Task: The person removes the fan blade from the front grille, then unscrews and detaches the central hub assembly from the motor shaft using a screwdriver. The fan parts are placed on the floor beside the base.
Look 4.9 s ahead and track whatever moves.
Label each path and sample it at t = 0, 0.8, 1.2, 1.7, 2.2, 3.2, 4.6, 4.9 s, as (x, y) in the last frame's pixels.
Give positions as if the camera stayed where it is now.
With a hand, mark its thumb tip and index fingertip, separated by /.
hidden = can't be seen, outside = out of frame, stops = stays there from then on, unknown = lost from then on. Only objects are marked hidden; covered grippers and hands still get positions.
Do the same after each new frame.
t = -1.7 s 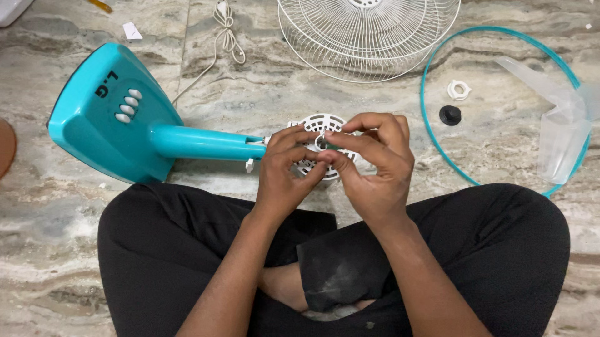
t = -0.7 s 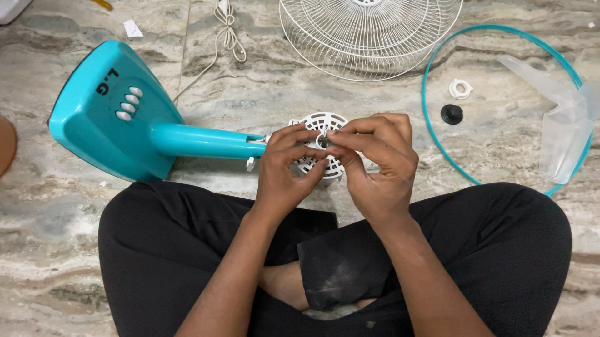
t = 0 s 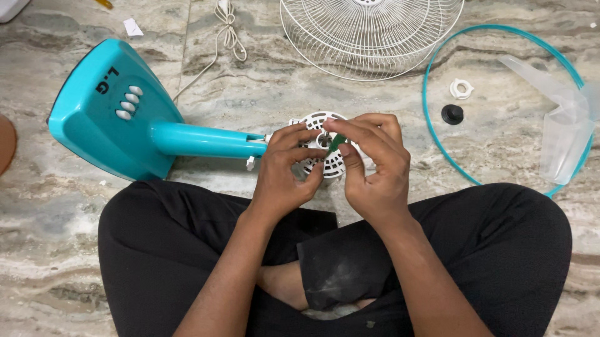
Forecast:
green-handled screwdriver: (336, 143) (337, 145) (343, 141) (337, 145) (345, 142) (348, 139) stops
left hand: (320, 167)/(326, 155) (320, 167)/(325, 156) (320, 165)/(325, 157) (318, 166)/(322, 154) (317, 158)/(318, 152) (324, 157)/(311, 155) (322, 161)/(313, 158) (322, 161)/(317, 155)
right hand: (335, 143)/(326, 121) (346, 137)/(331, 122) (343, 141)/(349, 101) (342, 143)/(330, 121) (347, 138)/(340, 117) (347, 137)/(347, 114) stops

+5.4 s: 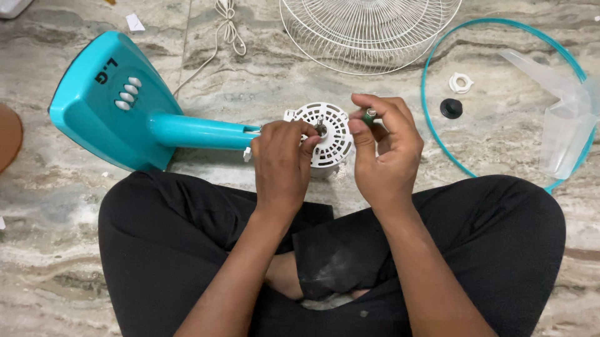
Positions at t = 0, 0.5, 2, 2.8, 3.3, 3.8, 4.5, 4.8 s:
green-handled screwdriver: (368, 119) (371, 138) (391, 81) (371, 87) (373, 83) (419, 62) (349, 93) (328, 104)
small metal screw: (318, 138) (332, 124) (356, 100) (356, 102) (358, 97) hidden hidden hidden
left hand: (320, 139)/(312, 137) (332, 130)/(329, 115) (348, 106)/(345, 94) (359, 104)/(357, 96) (361, 101)/(356, 89) (408, 61)/(407, 45) (315, 137)/(304, 104) (327, 166)/(312, 113)
right hand: (351, 121)/(354, 99) (338, 122)/(332, 122) (374, 97)/(378, 92) (363, 101)/(362, 95) (363, 95)/(364, 89) (407, 52)/(405, 46) (344, 89)/(354, 71) (321, 106)/(327, 86)

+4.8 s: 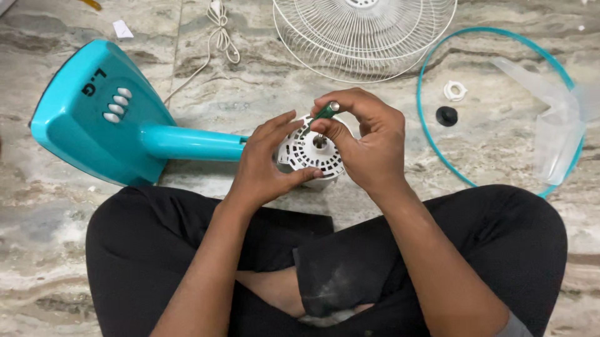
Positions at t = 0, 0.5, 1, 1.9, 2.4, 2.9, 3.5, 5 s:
left hand: (319, 177)/(303, 123) (312, 184)/(303, 130) (312, 181)/(303, 134) (313, 182)/(305, 135) (312, 183)/(305, 135) (312, 152)/(307, 122) (308, 133)/(312, 128) (309, 134)/(315, 126)
right hand: (313, 119)/(319, 99) (312, 120)/(311, 104) (312, 120)/(306, 103) (299, 121)/(304, 108) (309, 123)/(306, 113) (292, 128)/(300, 113) (294, 125)/(300, 110) (296, 124)/(300, 111)

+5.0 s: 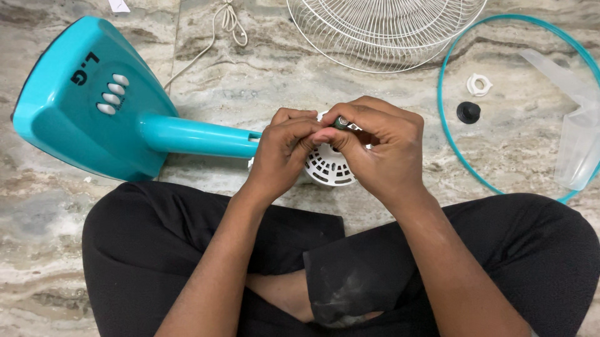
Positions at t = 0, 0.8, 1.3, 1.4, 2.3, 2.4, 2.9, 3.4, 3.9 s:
green-handled screwdriver: (339, 124) (337, 125) (332, 132) (334, 131) (329, 132) (329, 131) (323, 129) (334, 123) (327, 126)
left hand: (325, 138)/(331, 129) (323, 137)/(326, 129) (316, 139)/(321, 133) (315, 138)/(321, 132) (318, 142)/(324, 133) (316, 141)/(324, 130) (310, 135)/(319, 130) (315, 139)/(326, 131) (317, 139)/(323, 134)
right hand: (315, 131)/(320, 116) (313, 134)/(319, 123) (325, 133)/(315, 130) (332, 133)/(313, 133) (308, 142)/(316, 122) (314, 138)/(314, 121) (321, 136)/(305, 117) (318, 134)/(325, 106) (327, 123)/(316, 104)

